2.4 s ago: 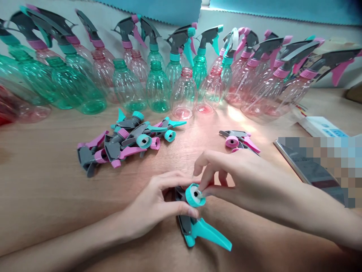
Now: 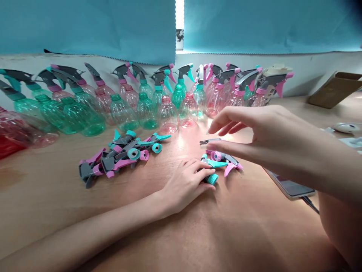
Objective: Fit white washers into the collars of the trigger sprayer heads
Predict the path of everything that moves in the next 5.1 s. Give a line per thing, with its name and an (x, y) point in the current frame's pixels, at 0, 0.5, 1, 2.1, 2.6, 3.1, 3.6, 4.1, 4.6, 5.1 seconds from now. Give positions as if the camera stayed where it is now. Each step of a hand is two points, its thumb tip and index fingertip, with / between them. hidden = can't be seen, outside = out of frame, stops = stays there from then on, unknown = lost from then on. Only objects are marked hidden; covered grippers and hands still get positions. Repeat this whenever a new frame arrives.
gray and teal trigger sprayer head: (208, 174) (200, 178) (216, 179) (212, 174) stops
gray and teal trigger sprayer head: (152, 143) (152, 143) (154, 142) (152, 182) (138, 184) (136, 188) (138, 182) stops
left hand: (216, 189)/(217, 175) (148, 153)/(151, 149) (152, 150)/(163, 142) (154, 174)/(155, 169) (141, 174)/(143, 169) (142, 189)/(147, 177) (140, 187)/(147, 175) (143, 189)/(149, 176) (146, 187)/(151, 176) (149, 186)/(149, 179)
right hand: (212, 143)/(213, 139) (207, 188)/(206, 185) (226, 189)/(221, 188) (154, 226)/(159, 229) (167, 192)/(169, 200) (157, 177)/(156, 179) (146, 180)/(148, 182) (140, 188)/(151, 178) (147, 187)/(155, 175) (147, 183)/(155, 170)

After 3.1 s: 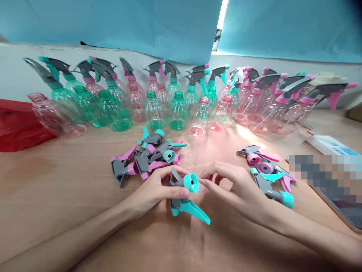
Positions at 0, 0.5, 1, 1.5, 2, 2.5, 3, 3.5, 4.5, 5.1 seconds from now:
gray and teal trigger sprayer head: (184, 193) (185, 187) (182, 188) (183, 188) (182, 187) (185, 193) (185, 189) (188, 193) (193, 202) (190, 195)
left hand: (192, 195)/(190, 181) (189, 192)/(191, 178) (193, 195)/(193, 180) (194, 193)/(193, 180) (196, 192)/(190, 183) (200, 204)/(192, 189) (199, 199)/(194, 183) (194, 201)/(196, 187) (195, 206)/(202, 202) (188, 196)/(195, 199)
right hand: (204, 183)/(201, 185) (199, 186)/(202, 188) (194, 194)/(203, 184) (197, 193)/(210, 181) (195, 189)/(203, 175) (197, 188)/(200, 169) (199, 191)/(203, 178) (197, 201)/(204, 182) (204, 211)/(209, 201) (205, 203)/(201, 201)

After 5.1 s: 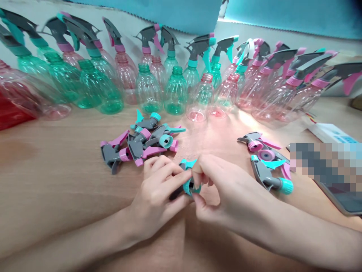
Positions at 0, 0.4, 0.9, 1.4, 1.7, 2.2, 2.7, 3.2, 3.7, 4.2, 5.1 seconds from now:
gray and teal trigger sprayer head: (187, 183) (184, 179) (181, 176) (181, 174) (181, 171) (182, 171) (182, 174) (183, 174) (183, 174) (182, 174) (184, 179)
white washer: hidden (191, 186) (189, 182) (187, 178) (199, 153) (190, 169) (187, 179) (187, 179) (187, 175) (186, 178) (189, 184)
left hand: (185, 183)/(193, 186) (192, 183)/(198, 172) (191, 184)/(198, 172) (191, 180)/(193, 169) (194, 183)/(192, 166) (193, 183)/(192, 166) (195, 186)/(194, 168) (196, 187)/(195, 167) (197, 184)/(194, 167) (195, 190)/(194, 165) (197, 194)/(197, 173)
right hand: (204, 191)/(200, 190) (207, 189)/(196, 197) (198, 197)/(191, 202) (198, 191)/(199, 210) (213, 165)/(240, 162) (196, 171)/(200, 159) (193, 179)/(185, 182) (188, 179)/(193, 182) (203, 161)/(198, 162) (200, 179)/(188, 178) (197, 190)/(191, 189)

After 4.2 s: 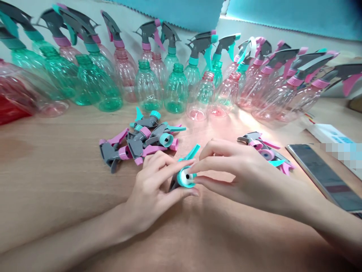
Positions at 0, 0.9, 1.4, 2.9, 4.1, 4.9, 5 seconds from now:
gray and teal trigger sprayer head: (183, 174) (185, 178) (185, 175) (251, 147) stops
gray and teal trigger sprayer head: (162, 136) (162, 136) (162, 136) (162, 136) (200, 185) (194, 175) (194, 173)
white washer: hidden hidden hidden hidden (203, 190) (199, 180) (198, 180)
left hand: (196, 189)/(195, 164) (198, 194)/(198, 172) (196, 189)/(200, 168) (235, 150)/(240, 143) (210, 199)/(206, 183) (198, 185)/(203, 177) (197, 183)/(201, 177)
right hand: (201, 178)/(189, 177) (198, 189)/(192, 188) (199, 184)/(193, 183) (273, 159)/(254, 146) (219, 182)/(229, 182) (200, 190)/(214, 178) (200, 189)/(215, 181)

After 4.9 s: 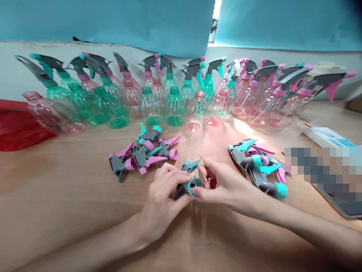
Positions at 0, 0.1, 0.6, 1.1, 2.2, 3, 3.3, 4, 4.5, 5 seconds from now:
gray and teal trigger sprayer head: (190, 181) (191, 180) (187, 178) (184, 176) (190, 181) (192, 186) (191, 181) stops
white washer: (194, 186) (193, 185) (191, 182) (189, 181) (193, 185) (199, 194) (201, 179) (194, 186) stops
left hand: (195, 191)/(198, 182) (194, 189)/(197, 183) (200, 192)/(195, 176) (197, 190)/(191, 178) (201, 196)/(197, 185) (204, 202)/(199, 188) (202, 196)/(197, 182) (201, 198)/(196, 181) (203, 203)/(196, 181) (202, 202)/(195, 182)
right hand: (195, 194)/(207, 183) (197, 194)/(208, 185) (198, 184)/(199, 184) (198, 187)/(194, 201) (199, 188)/(196, 188) (203, 189)/(205, 195) (208, 179)/(209, 181) (202, 202)/(198, 203) (206, 185)/(201, 190) (205, 182)/(199, 191)

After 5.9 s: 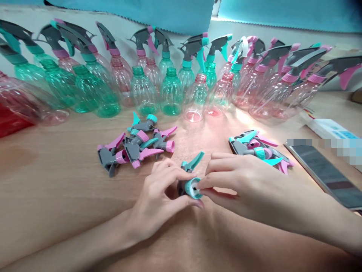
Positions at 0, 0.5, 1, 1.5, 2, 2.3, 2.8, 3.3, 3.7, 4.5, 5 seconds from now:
gray and teal trigger sprayer head: (189, 183) (187, 179) (187, 179) (188, 179) (192, 183) (192, 181) (213, 178) (284, 152) (283, 150) (255, 149) (255, 149)
gray and pink trigger sprayer head: (163, 141) (163, 141) (163, 141) (163, 141) (163, 141) (163, 141) (163, 141) (163, 141) (163, 141) (168, 140) (198, 158)
white washer: (195, 188) (192, 184) (192, 184) (192, 184) (194, 188) (193, 186) (210, 181) hidden hidden hidden hidden
left hand: (203, 200)/(198, 182) (199, 196)/(195, 181) (200, 199)/(195, 180) (200, 199)/(197, 178) (203, 202)/(202, 179) (202, 200)/(200, 178) (214, 189)/(216, 172) (289, 158)/(289, 146) (266, 154)/(269, 146) (173, 147)/(180, 143) (204, 173)/(207, 162)
right hand: (207, 190)/(206, 202) (198, 186)/(197, 191) (201, 181)/(198, 188) (203, 185)/(201, 189) (208, 189)/(203, 196) (207, 190)/(199, 193) (281, 129)/(263, 112) (324, 135)/(302, 94) (306, 135)/(289, 91) (240, 160)/(229, 138) (213, 168)/(215, 172)

